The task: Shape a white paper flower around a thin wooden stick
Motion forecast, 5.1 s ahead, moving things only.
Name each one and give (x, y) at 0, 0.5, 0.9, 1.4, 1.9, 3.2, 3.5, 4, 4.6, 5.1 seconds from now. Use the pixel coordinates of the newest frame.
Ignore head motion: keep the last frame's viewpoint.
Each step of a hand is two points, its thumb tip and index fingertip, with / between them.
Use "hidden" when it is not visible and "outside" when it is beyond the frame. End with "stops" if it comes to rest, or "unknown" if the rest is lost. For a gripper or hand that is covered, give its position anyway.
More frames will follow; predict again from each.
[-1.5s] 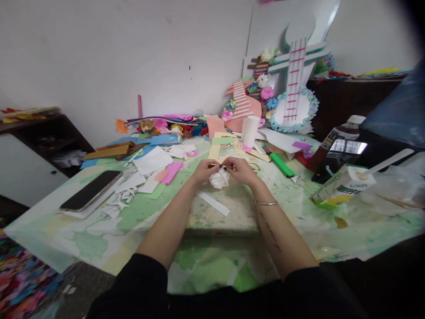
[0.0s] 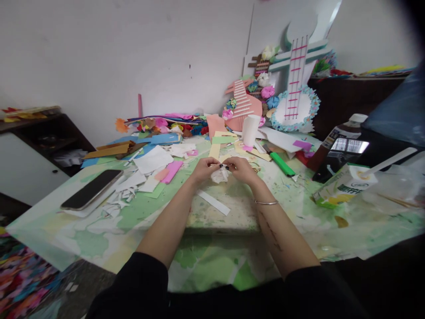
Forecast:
white paper flower: (220, 175) (220, 174) (219, 174) (217, 173) (217, 170) (213, 164) stops
left hand: (224, 165)/(221, 167) (224, 165)/(221, 167) (224, 164)/(221, 168) (221, 164)/(218, 165) (220, 161)/(217, 162) (214, 162)/(215, 158) stops
right hand: (230, 167)/(222, 167) (230, 168)/(226, 169) (230, 166)/(224, 166) (228, 167)/(220, 165) (227, 164)/(221, 161) (226, 163)/(217, 159) stops

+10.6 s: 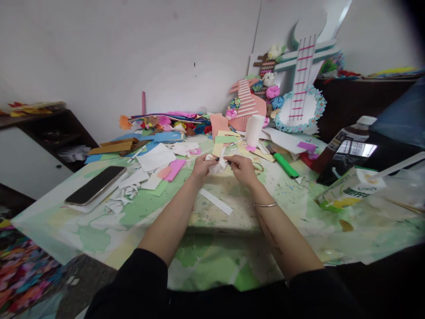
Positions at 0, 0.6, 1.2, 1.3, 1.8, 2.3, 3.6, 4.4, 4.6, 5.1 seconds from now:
right hand: (232, 163)/(223, 159) (227, 161)/(231, 172) (227, 161)/(229, 169) (227, 160)/(229, 169) stops

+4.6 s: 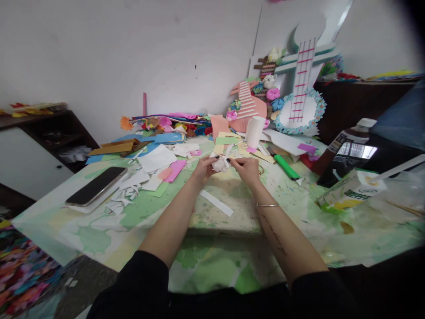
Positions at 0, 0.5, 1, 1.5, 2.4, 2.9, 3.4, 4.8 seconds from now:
white paper flower: (220, 163) (220, 164) (220, 164) (218, 162) (223, 171) (224, 175) (223, 175) (221, 177)
thin wooden stick: (228, 159) (228, 158) (228, 158) (230, 158) (236, 154) (233, 156) (231, 157) (228, 161)
left hand: (219, 158)/(223, 156) (219, 158)/(221, 157) (219, 158)/(220, 157) (217, 157)/(217, 155) (223, 164)/(225, 162) (224, 166)/(224, 162) (225, 165)/(223, 163) (223, 168)/(225, 164)
right hand: (230, 158)/(233, 169) (229, 158)/(232, 168) (229, 159)/(232, 169) (233, 155)/(231, 168) (231, 161)/(230, 160) (230, 164)/(232, 165) (228, 165)/(230, 165) (232, 165)/(224, 157)

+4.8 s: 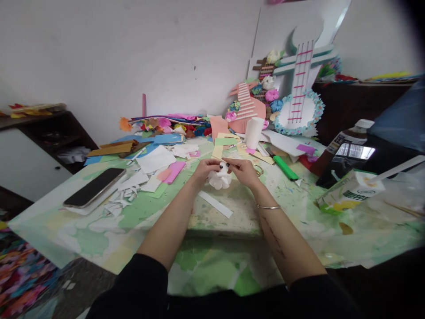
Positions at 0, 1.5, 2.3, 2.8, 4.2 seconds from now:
left hand: (222, 169)/(224, 165) (222, 160)/(221, 165) stops

